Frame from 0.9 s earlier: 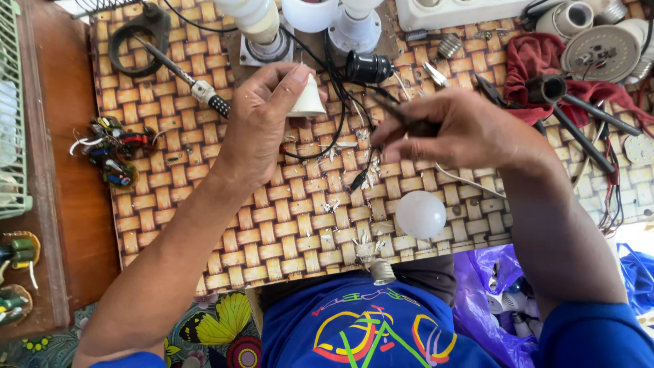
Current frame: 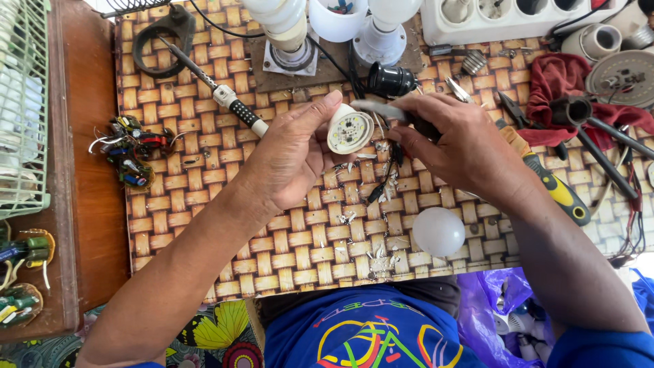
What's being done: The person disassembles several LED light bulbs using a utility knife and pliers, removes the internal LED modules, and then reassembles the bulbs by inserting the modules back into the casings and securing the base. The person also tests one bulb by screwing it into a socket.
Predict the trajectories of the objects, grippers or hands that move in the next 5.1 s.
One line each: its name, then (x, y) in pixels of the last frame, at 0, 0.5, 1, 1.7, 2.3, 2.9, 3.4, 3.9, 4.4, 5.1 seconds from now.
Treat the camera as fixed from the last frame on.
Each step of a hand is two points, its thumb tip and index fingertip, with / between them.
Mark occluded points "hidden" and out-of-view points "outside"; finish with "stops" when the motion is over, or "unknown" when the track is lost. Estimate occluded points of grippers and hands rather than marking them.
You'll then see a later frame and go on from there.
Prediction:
white LED bulb housing: (349, 130) (359, 136) (362, 131) (361, 136) (365, 141) (294, 90) (319, 114) (323, 115) (336, 124) (346, 134)
wooden-handled knife: (407, 117) (396, 109) (395, 107) (401, 104) (401, 105) (401, 111) (406, 102) (451, 108) stops
black alligator clip test lead: (376, 193) (376, 193) (376, 193) (376, 193) (376, 193) (376, 193) (376, 193) (380, 180) (380, 117) (373, 128)
left hand: (337, 95)/(352, 110) (343, 106)/(356, 118) (365, 135)/(355, 110) (379, 150)/(370, 114) (370, 140)/(374, 118) (306, 103)/(305, 73) (345, 123)/(321, 103) (352, 127)/(339, 98) (364, 137)/(348, 108) (368, 148)/(357, 110)
right hand: (392, 133)/(393, 110) (379, 156)/(380, 124) (391, 138)/(386, 130) (381, 145)/(383, 125) (383, 142)/(385, 134) (403, 99)/(396, 90) (416, 108)/(415, 102) (386, 189)/(375, 186) (385, 135)/(381, 118) (381, 137)/(373, 128)

